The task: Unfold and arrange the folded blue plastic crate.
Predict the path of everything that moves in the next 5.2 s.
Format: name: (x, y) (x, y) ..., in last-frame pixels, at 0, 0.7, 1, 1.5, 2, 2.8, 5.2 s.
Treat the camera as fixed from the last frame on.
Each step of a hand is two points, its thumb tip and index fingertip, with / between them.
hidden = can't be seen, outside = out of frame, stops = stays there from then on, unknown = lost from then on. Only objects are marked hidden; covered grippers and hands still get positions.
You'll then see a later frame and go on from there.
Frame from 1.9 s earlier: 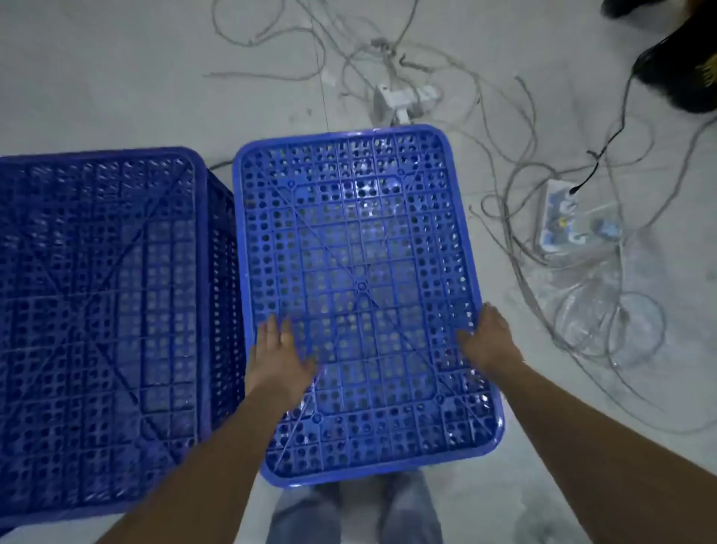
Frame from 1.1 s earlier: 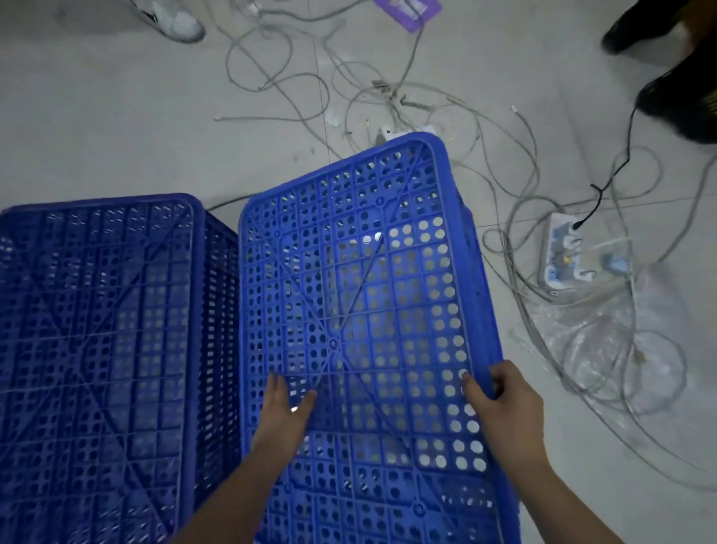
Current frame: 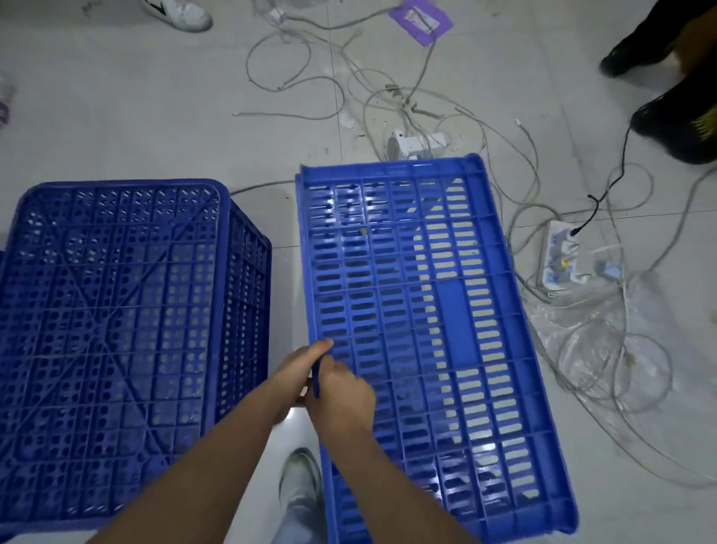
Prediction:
bright blue perforated plastic crate: (426, 348) (403, 363) (393, 377) (423, 380) (417, 382) (437, 348) (436, 335)
left hand: (335, 338)/(339, 353) (324, 426)/(323, 411) (317, 444)/(312, 426) (336, 407)/(335, 391) (316, 395)/(319, 396) (391, 330)/(407, 344) (317, 328)/(323, 321)
right hand: (318, 375)/(326, 355) (469, 323)/(491, 318) (473, 346)/(488, 362) (501, 341)/(525, 356) (495, 350)/(521, 378) (390, 322)/(405, 325) (334, 417)/(343, 392)

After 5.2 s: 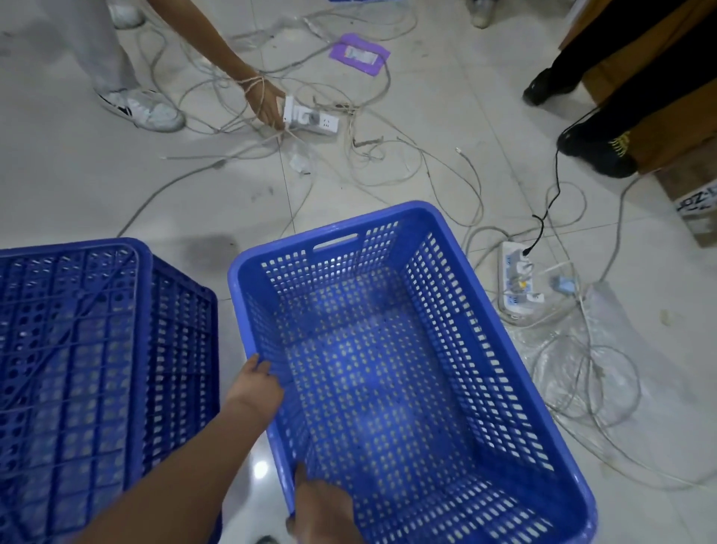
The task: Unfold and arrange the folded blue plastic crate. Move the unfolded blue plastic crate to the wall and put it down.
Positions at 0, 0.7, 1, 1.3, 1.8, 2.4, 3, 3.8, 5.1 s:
bright blue perforated plastic crate: (403, 387) (378, 373) (377, 374) (371, 373) (352, 381) (343, 391) (347, 408) (349, 399) (404, 410)
left hand: (265, 401)/(274, 388) (255, 411)/(262, 402) (258, 421)/(264, 413) (279, 452)/(284, 441) (310, 515)/(318, 501) (335, 533)/(337, 517) (201, 433)/(173, 421) (194, 417)/(147, 398) (20, 382)/outside
right hand: (294, 510)/(304, 472) (320, 507)/(315, 458) (331, 517)/(322, 462) (370, 525)/(353, 483) (420, 534)/(395, 509) (442, 514)/(417, 490) (442, 412)/(443, 414) (501, 384)/(537, 360) (683, 291)/(694, 289)

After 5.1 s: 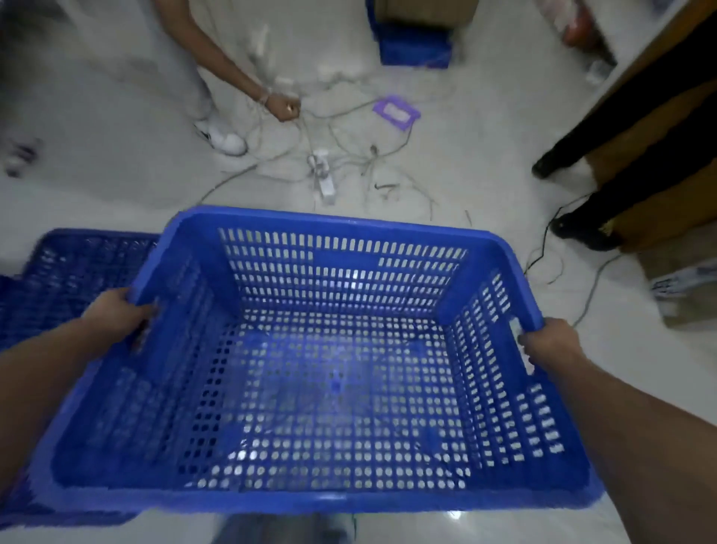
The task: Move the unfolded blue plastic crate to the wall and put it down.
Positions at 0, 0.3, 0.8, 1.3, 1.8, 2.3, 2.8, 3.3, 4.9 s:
bright blue perforated plastic crate: (330, 365) (309, 293) hidden hidden hidden hidden hidden hidden outside
left hand: (157, 308)/(150, 318) outside unknown
right hand: (520, 338)/(531, 339) (672, 201)/(691, 210) unknown

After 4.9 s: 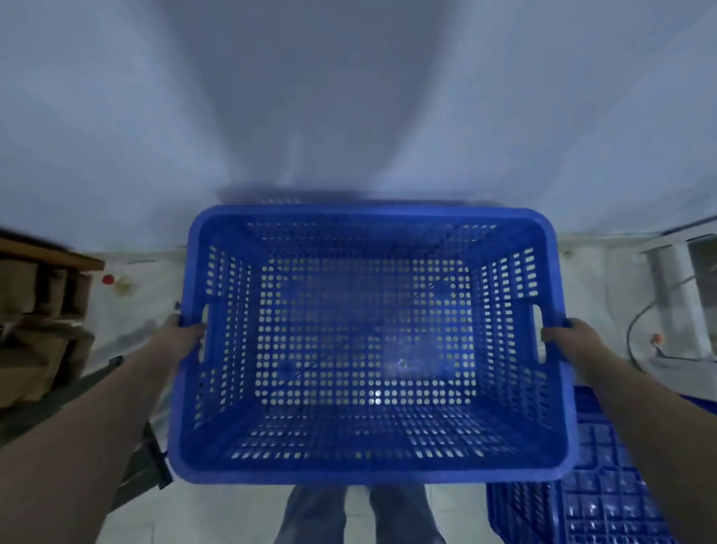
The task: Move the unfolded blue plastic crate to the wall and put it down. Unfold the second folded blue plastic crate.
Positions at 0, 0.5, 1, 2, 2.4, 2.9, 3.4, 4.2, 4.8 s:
bright blue perforated plastic crate: (372, 342) (380, 323) (376, 315) hidden hidden hidden hidden hidden hidden
right hand: (540, 338)/(552, 333) (509, 322)/(520, 312) (494, 310)/(509, 301) unknown

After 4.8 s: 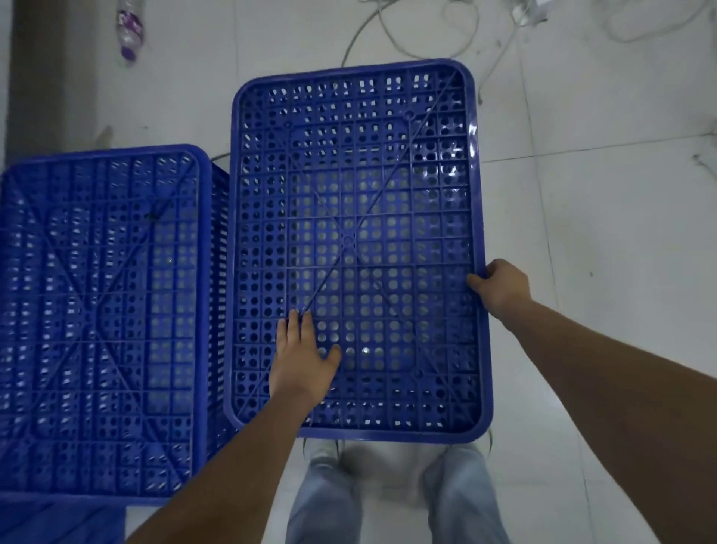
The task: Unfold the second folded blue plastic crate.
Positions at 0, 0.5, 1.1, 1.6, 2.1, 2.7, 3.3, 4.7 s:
dark blue perforated plastic crate: (356, 249) (401, 262) (520, 295) (471, 284) (467, 295) (461, 298) (498, 261) (506, 271)
left hand: (337, 340)/(305, 305) (386, 319)/(358, 289) (453, 284)/(416, 282) (353, 297)/(358, 304) (418, 339)/(386, 286) (418, 361)/(395, 310) (381, 327)/(372, 299) (446, 390)/(422, 383)
right hand: (470, 273)/(482, 277) (510, 267)/(535, 278) (421, 327)/(433, 314) (361, 332)/(364, 313) (589, 280)/(603, 264) (551, 300)/(561, 316) (489, 278)/(536, 293) (544, 405)/(539, 375)

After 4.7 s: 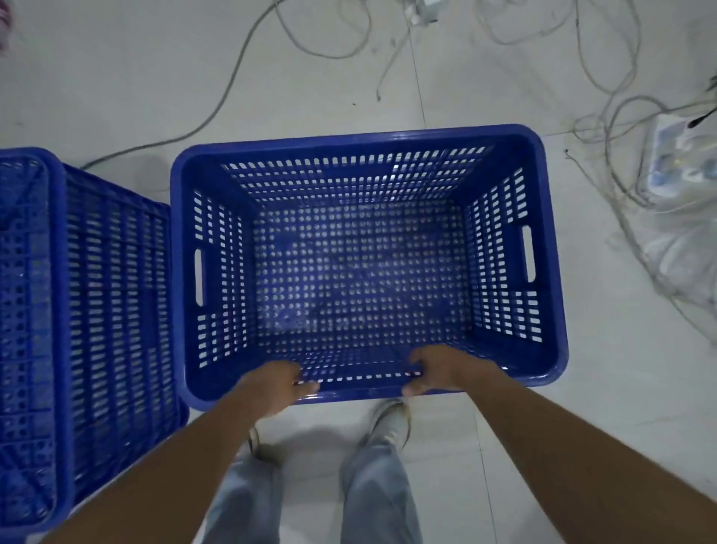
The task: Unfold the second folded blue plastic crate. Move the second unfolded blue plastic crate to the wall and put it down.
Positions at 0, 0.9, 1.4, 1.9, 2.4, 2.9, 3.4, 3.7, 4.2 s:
dark blue perforated plastic crate: (367, 267) (358, 277) (323, 231) hidden hidden hidden hidden hidden hidden
left hand: (314, 384)/(297, 380) (201, 272)/(185, 291) unknown
right hand: (401, 389)/(408, 361) (511, 248)/(534, 254) outside unknown

